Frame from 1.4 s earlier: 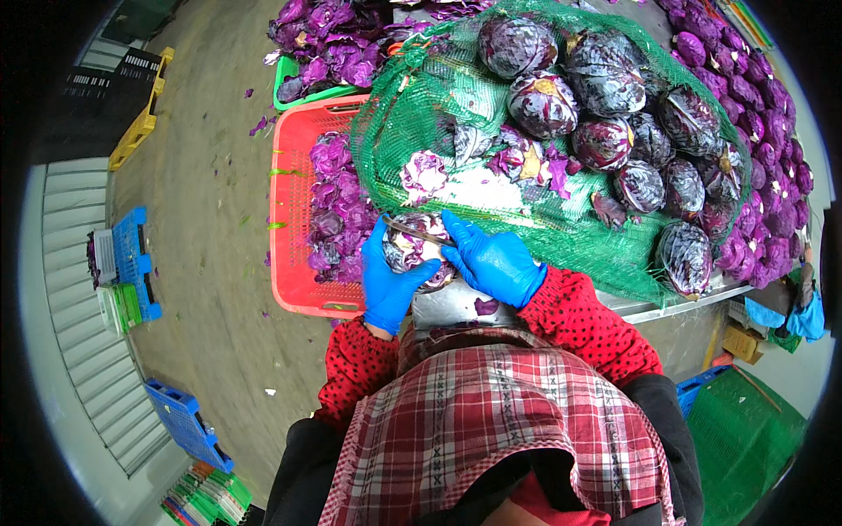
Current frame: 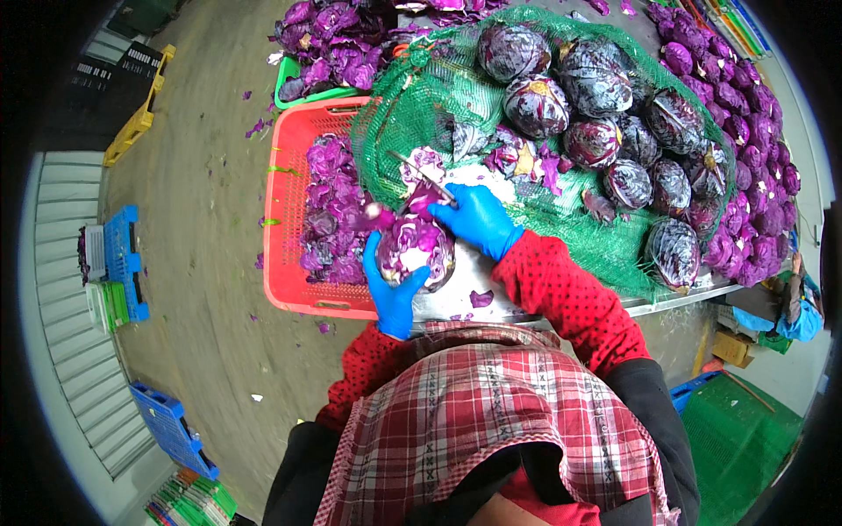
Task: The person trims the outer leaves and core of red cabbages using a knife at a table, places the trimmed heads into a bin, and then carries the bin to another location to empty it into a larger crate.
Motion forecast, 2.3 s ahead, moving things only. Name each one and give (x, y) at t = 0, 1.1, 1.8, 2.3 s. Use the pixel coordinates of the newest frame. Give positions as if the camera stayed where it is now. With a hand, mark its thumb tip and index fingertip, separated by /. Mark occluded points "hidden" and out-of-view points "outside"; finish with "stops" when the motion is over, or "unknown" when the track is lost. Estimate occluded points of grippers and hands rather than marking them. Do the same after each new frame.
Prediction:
red cabbage head: (416, 254) (419, 265) (429, 254) (439, 253)
knife: (432, 183) (422, 202) (462, 261) (451, 219)
outer cabbage leaf: (424, 200) (426, 182) stops
left hand: (428, 270)/(380, 233) (428, 278)/(386, 249) (446, 290)/(393, 228) (471, 282)/(411, 240)
right hand: (430, 209)/(442, 203) (420, 225)/(433, 223) (458, 277)/(467, 237) (457, 233)/(471, 249)

